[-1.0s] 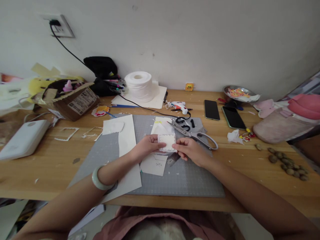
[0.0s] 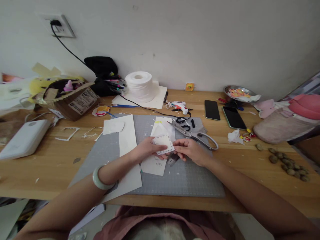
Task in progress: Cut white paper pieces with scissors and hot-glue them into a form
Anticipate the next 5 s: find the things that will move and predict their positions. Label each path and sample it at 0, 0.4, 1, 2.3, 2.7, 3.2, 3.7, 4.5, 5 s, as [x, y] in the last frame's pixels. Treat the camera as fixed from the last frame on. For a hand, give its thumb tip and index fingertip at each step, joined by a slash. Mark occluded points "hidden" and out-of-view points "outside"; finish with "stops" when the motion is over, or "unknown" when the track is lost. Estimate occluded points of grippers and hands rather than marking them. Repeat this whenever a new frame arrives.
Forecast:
white paper square with dashed black border: [164, 145] [163, 145] [164, 146] [166, 150] [167, 152] [166, 151] [166, 149] [167, 150] [164, 147]
left hand: [169, 148]/[170, 147] [170, 148]/[170, 149] [169, 149]/[170, 149] [172, 154]/[172, 156] [172, 155]/[172, 157] [171, 154]/[172, 156] [171, 150]/[171, 155] [171, 148]/[171, 153] [169, 144]/[168, 154]

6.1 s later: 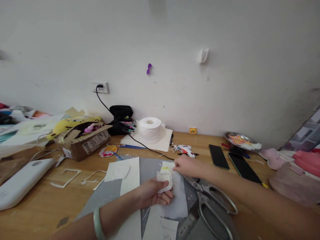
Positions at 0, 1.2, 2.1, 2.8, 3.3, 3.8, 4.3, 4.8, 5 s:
white paper square with dashed black border: [165, 181] [164, 171] [162, 169] stops
white hot glue gun with orange trigger: [186, 150] [181, 142] [183, 155] [181, 159] stops
left hand: [172, 180]/[172, 191] [170, 168]/[170, 181] [167, 167]/[167, 176] [166, 172]/[170, 179] [165, 172]/[169, 180] [165, 172]/[169, 178] [166, 169]/[167, 178] [166, 170]/[165, 181] [165, 169]/[165, 182]
right hand: [175, 171]/[179, 172] [184, 151]/[184, 153] [180, 163]/[185, 160] [181, 165]/[183, 164] [182, 165]/[185, 167] [183, 165]/[187, 168] stops

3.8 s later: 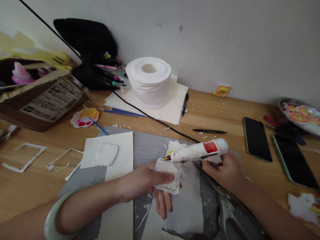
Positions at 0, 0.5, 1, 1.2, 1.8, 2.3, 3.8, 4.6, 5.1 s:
white paper square with dashed black border: [167, 176] [167, 175] [167, 175] [167, 174] [166, 172] [166, 172] [163, 165] [161, 162] [160, 161]
left hand: [174, 177]/[182, 191] [176, 175]/[178, 193] [176, 174]/[173, 201] [175, 173]/[173, 203] [177, 171]/[175, 199] [177, 171]/[175, 196] [172, 165]/[173, 186] [170, 161]/[171, 185] [169, 158]/[170, 181]
right hand: [203, 159]/[211, 166] [205, 158]/[215, 167] [206, 157]/[215, 167] [206, 158]/[216, 167] [207, 158]/[217, 167] [208, 157]/[215, 165] [210, 155]/[211, 159] [211, 155]/[207, 150] [212, 154]/[208, 152]

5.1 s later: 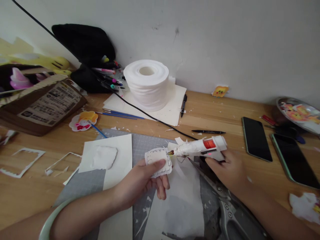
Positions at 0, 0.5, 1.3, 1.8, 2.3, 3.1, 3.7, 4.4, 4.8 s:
white paper square with dashed black border: [158, 163] [159, 163] [164, 175] [168, 193] [168, 196] [169, 200] [169, 198] [169, 201] [169, 191]
white hot glue gun with orange trigger: [202, 147] [202, 145] [207, 124] stops
left hand: [168, 159]/[168, 183] [168, 161]/[169, 188] [173, 173]/[171, 202] [182, 197]/[182, 214] [177, 200]/[178, 218] [179, 200]/[168, 221] [178, 200]/[169, 220] [177, 204]/[166, 222] [177, 184]/[175, 194]
right hand: [211, 155]/[207, 153] [210, 154]/[206, 150] [215, 136]/[216, 125] [179, 189]/[175, 196] [181, 191]/[174, 193] [182, 194]/[181, 198] [182, 191]/[182, 192] [180, 195]/[181, 197] [183, 185]/[181, 188]

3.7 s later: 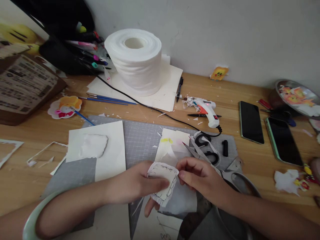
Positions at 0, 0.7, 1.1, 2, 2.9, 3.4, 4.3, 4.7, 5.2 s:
white paper square with dashed black border: [163, 182] [163, 185] [164, 175] [163, 179] [164, 181] [164, 180] [164, 184] [163, 179] [164, 184]
left hand: [172, 184]/[163, 202] [172, 187]/[160, 204] [171, 169]/[170, 178] [172, 174]/[170, 185] [173, 177]/[176, 187] [173, 175]/[172, 185] [172, 178]/[170, 187] [173, 173]/[176, 180] [173, 176]/[173, 185]
right hand: [177, 175]/[176, 176] [175, 179]/[176, 180] [177, 169]/[176, 172] [174, 173]/[172, 177] [174, 173]/[170, 178] [175, 173]/[174, 180] [174, 177]/[172, 181] [175, 170]/[173, 178] [174, 177]/[173, 180]

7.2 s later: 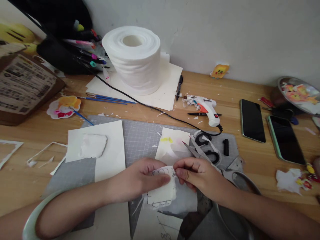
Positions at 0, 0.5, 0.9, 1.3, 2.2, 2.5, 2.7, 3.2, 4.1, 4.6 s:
left hand: [174, 177]/[179, 184] [173, 177]/[174, 187] [173, 176]/[175, 186] [174, 175]/[182, 186] [174, 176]/[175, 189] [173, 174]/[180, 184] [174, 175]/[177, 187] [174, 174]/[181, 187] [174, 178]/[177, 192] [174, 177]/[174, 192]
right hand: [173, 171]/[171, 176] [176, 167]/[178, 177] [173, 175]/[172, 181] [175, 169]/[174, 182] [173, 174]/[174, 183] [174, 167]/[172, 175] [172, 171]/[170, 178] [175, 166]/[171, 174] [172, 172]/[170, 180] [173, 173]/[173, 182]

